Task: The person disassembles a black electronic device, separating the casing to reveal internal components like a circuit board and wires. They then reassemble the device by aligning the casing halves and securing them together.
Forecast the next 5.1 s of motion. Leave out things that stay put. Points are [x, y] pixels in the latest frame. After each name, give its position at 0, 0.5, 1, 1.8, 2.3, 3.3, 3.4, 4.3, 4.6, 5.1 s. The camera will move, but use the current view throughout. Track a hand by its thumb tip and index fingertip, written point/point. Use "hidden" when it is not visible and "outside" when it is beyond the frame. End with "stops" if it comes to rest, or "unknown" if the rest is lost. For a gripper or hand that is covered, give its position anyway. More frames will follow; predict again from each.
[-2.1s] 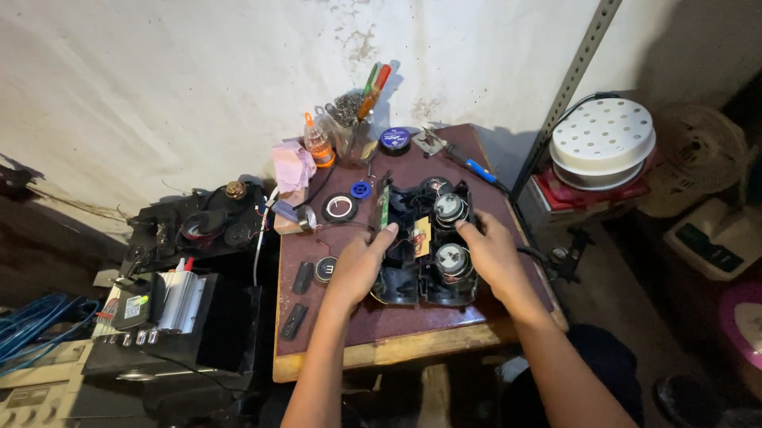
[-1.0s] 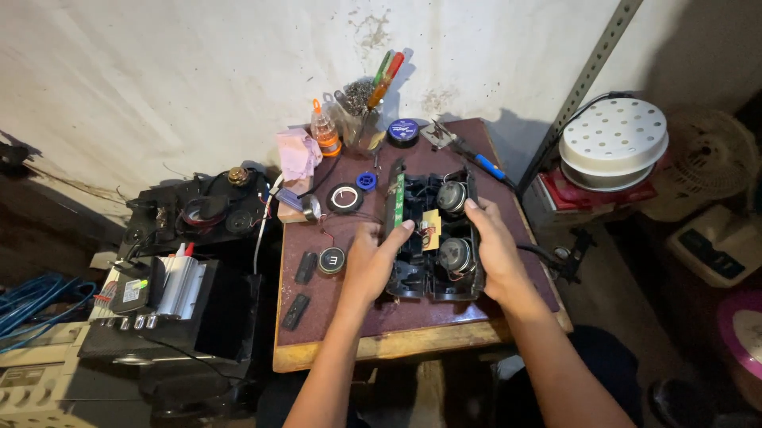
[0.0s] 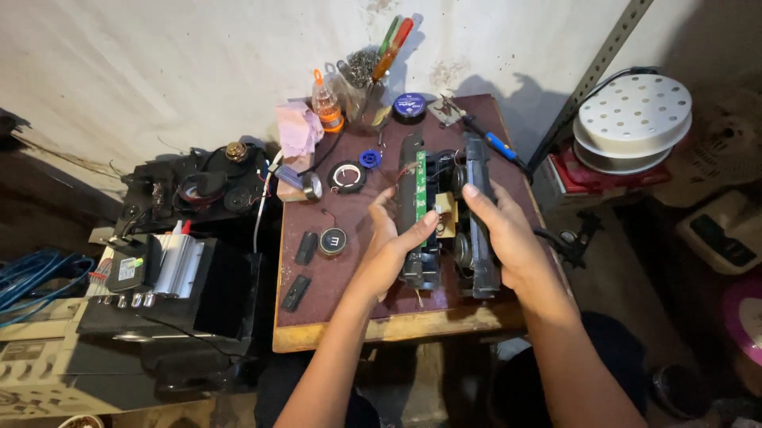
black cylindrical speaker casing: [446, 218] [446, 212] [445, 212] [449, 203] [453, 208] [440, 216] [439, 219] [437, 224] [436, 230] [439, 240]
left hand: [441, 210]/[397, 191] [437, 208]/[395, 185] [416, 199]/[391, 197] [421, 206]/[398, 184] [435, 213]/[397, 176] [429, 205]/[390, 196] [431, 207]/[390, 200] [432, 212]/[392, 208] [435, 216]/[392, 211] [394, 217]/[389, 209]
right hand: [462, 185]/[474, 173] [480, 182]/[466, 175] [483, 179]/[467, 176] [507, 170]/[477, 158] [507, 174]/[472, 164] [478, 179]/[460, 181] [468, 180]/[454, 182] [463, 181]/[455, 203] [467, 191]/[460, 214] [487, 212]/[492, 187]

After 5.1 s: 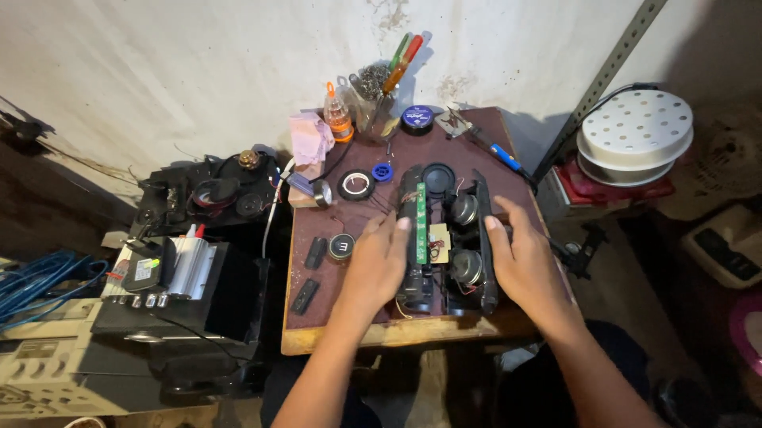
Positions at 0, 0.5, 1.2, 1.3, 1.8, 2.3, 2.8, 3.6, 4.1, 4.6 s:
black cylindrical speaker casing: [445, 245] [446, 250] [448, 246] [451, 238] [435, 156] [431, 155] [434, 154] [449, 158] [452, 158] [441, 161]
left hand: [403, 222]/[397, 215] [378, 280]/[415, 217] [399, 266]/[437, 214] [401, 272]/[439, 203] [400, 188]/[408, 155] [440, 216]/[424, 154] [441, 204]/[414, 160] [442, 197]/[381, 135] [399, 176]/[397, 180] [387, 184]/[383, 188]
right hand: [493, 219]/[497, 195] [491, 278]/[478, 218] [502, 250]/[464, 215] [501, 230]/[462, 198] [470, 146]/[460, 145] [463, 139]/[455, 154] [464, 220]/[458, 138] [453, 208]/[456, 167] [450, 203]/[457, 169] [442, 208]/[457, 157]

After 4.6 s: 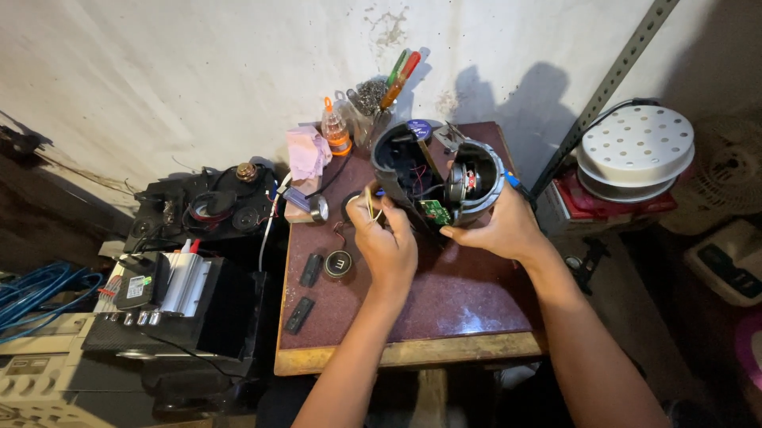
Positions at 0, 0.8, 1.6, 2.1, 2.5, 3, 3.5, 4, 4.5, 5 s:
black cylindrical speaker casing: [438, 181] [437, 178] [451, 178] [460, 179] [465, 187] [463, 186] [456, 191] stops
left hand: [383, 204]/[379, 208] [371, 202]/[375, 214] [441, 224]/[414, 165] [448, 223]/[409, 167] [460, 229]/[414, 166] [457, 227]/[412, 165] [453, 227]/[409, 172] stops
right hand: [439, 229]/[454, 177] [437, 226]/[461, 166] [448, 229]/[464, 172] [459, 225]/[466, 177] [464, 228]/[463, 179] [471, 231]/[468, 171] [470, 229]/[460, 167] [469, 224]/[454, 165] [467, 223]/[452, 170] [459, 220]/[443, 168]

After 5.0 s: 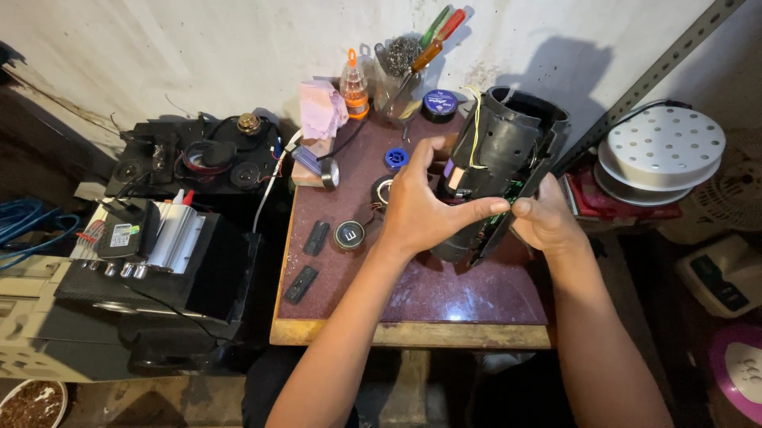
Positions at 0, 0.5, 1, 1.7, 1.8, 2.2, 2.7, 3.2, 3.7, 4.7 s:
black cylindrical speaker casing: [499, 171] [501, 172] [505, 172] [504, 172] [503, 173] [507, 169] [510, 169] [505, 169] [505, 169] [494, 202]
left hand: [500, 208]/[453, 146] [508, 207]/[459, 146] [507, 205]/[460, 141] [507, 205]/[460, 137] [508, 207]/[460, 138] [508, 209]/[459, 133] [510, 212]/[457, 134] [509, 217]/[460, 132] [500, 232]/[465, 146] [482, 236]/[471, 162]
right hand: [504, 201]/[490, 141] [504, 202]/[489, 148] [525, 203]/[503, 138] [519, 199]/[496, 133] [519, 202]/[498, 134] [516, 205]/[505, 138] [513, 209]/[507, 143] [502, 211]/[503, 137] [480, 221]/[489, 171] [476, 224]/[502, 153]

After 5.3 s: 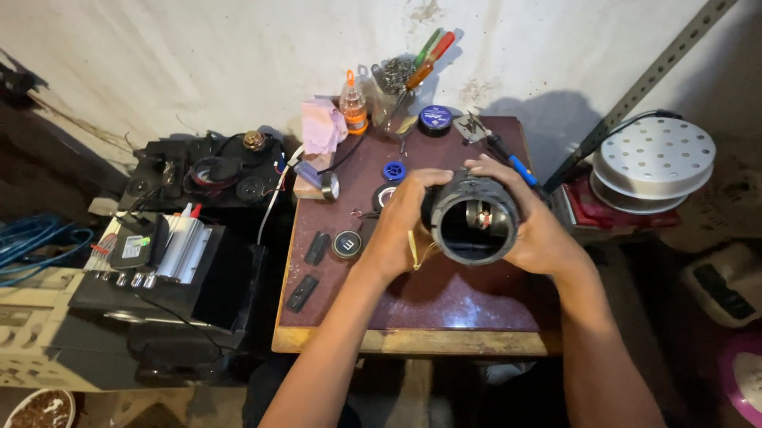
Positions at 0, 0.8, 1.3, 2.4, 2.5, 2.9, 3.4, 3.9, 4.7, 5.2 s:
left hand: [465, 236]/[447, 180] [440, 220]/[442, 183] [425, 223]/[441, 183] [449, 224]/[440, 184] [453, 229]/[439, 183] [443, 223]/[442, 180] [456, 232]/[442, 179] [443, 222]/[445, 178] [459, 228]/[443, 175] [470, 248]/[432, 180]
right hand: [463, 243]/[473, 175] [465, 246]/[467, 172] [460, 245]/[467, 169] [463, 241]/[464, 172] [462, 238]/[464, 172] [465, 230]/[468, 169] [464, 232]/[467, 167] [464, 233]/[469, 169] [453, 249]/[475, 148] [460, 243]/[470, 149]

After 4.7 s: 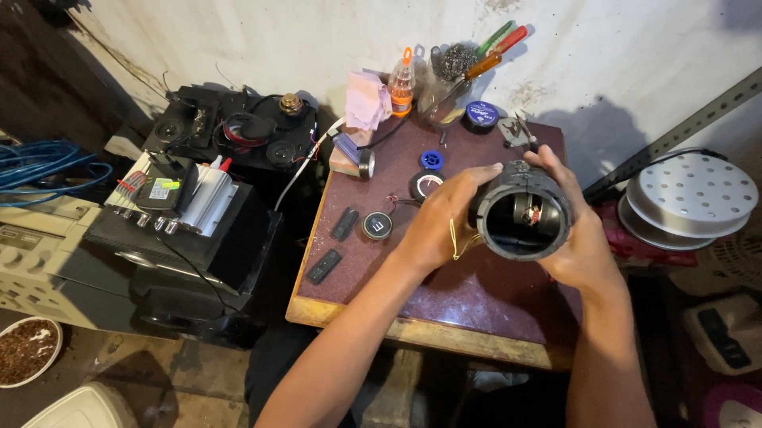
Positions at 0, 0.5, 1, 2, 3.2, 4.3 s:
left hand: [506, 229]/[503, 172] [515, 251]/[491, 175] [515, 257]/[491, 178] [504, 233]/[489, 174] [502, 218]/[492, 176] [526, 233]/[523, 179]
right hand: [499, 249]/[547, 150] [508, 245]/[540, 149] [515, 242]/[540, 150] [505, 252]/[532, 154] [508, 237]/[525, 165] [518, 260]/[544, 157]

